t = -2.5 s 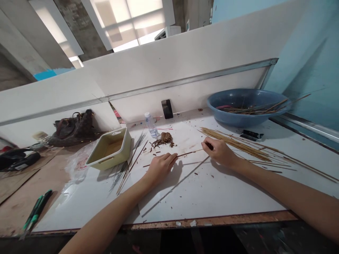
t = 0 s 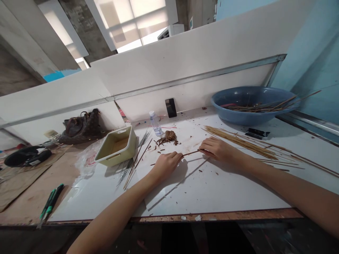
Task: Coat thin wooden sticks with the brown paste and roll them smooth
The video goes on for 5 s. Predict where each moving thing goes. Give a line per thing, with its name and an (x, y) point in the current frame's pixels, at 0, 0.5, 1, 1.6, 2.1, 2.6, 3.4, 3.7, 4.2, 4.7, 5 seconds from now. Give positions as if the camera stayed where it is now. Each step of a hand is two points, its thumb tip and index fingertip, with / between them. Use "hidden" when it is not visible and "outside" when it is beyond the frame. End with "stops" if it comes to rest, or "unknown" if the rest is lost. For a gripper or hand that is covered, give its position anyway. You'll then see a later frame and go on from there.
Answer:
thin wooden stick coated with brown paste: (185, 155) (184, 154) (184, 156) (187, 157) (188, 160) stops
left hand: (180, 158)/(181, 158) (179, 157)/(180, 157) (180, 159)/(181, 158) (183, 161)/(183, 161) (185, 163)/(184, 164) (184, 163)/(185, 163) stops
right hand: (202, 151)/(200, 154) (206, 142)/(204, 145) (207, 141)/(209, 146) (196, 158)/(197, 159) (194, 161)/(193, 162) (194, 162)/(191, 159) (194, 161)/(193, 163) (194, 162)/(190, 159) stops

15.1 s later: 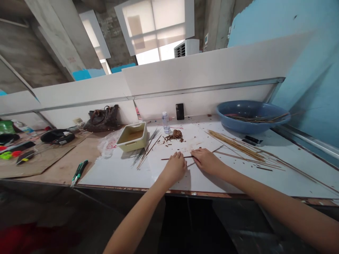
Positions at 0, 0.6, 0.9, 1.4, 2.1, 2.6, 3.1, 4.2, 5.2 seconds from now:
left hand: (185, 160)/(184, 157) (184, 167)/(182, 155) (185, 165)/(182, 154) (184, 165)/(183, 154) (186, 167)/(181, 157) (185, 167)/(180, 157) (184, 167)/(180, 158) (181, 163)/(178, 155) (180, 164)/(177, 155)
right hand: (194, 157)/(190, 155) (186, 168)/(186, 156) (186, 166)/(187, 155) (186, 166)/(187, 155) (186, 171)/(189, 157) (186, 171)/(189, 157) (186, 172)/(189, 157) (186, 165)/(188, 153) (187, 165)/(188, 152)

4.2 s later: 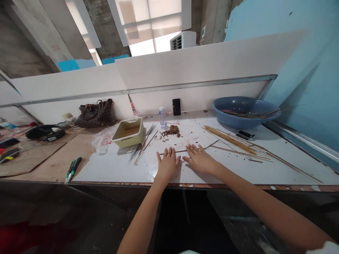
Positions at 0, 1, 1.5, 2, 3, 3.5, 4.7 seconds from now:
left hand: (179, 158)/(175, 150) (178, 158)/(174, 150) (178, 160)/(173, 152) (176, 162)/(172, 152) (182, 162)/(179, 152) (182, 160)/(178, 151) (182, 168)/(178, 158)
right hand: (183, 160)/(185, 148) (184, 160)/(184, 147) (185, 162)/(186, 149) (185, 162)/(186, 150) (179, 163)/(182, 151) (178, 161)/(182, 150) (184, 175)/(186, 158)

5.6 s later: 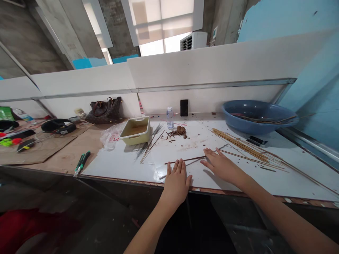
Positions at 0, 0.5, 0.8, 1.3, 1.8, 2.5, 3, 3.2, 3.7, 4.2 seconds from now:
left hand: (190, 174)/(186, 162) (190, 173)/(186, 161) (190, 173)/(186, 161) (190, 172)/(185, 162) (193, 158)/(194, 155) (193, 159)/(196, 158) stops
right hand: (200, 163)/(200, 151) (195, 167)/(194, 155) (198, 163)/(194, 153) (199, 158)/(197, 159) (199, 157)/(196, 157) (199, 158)/(195, 159) stops

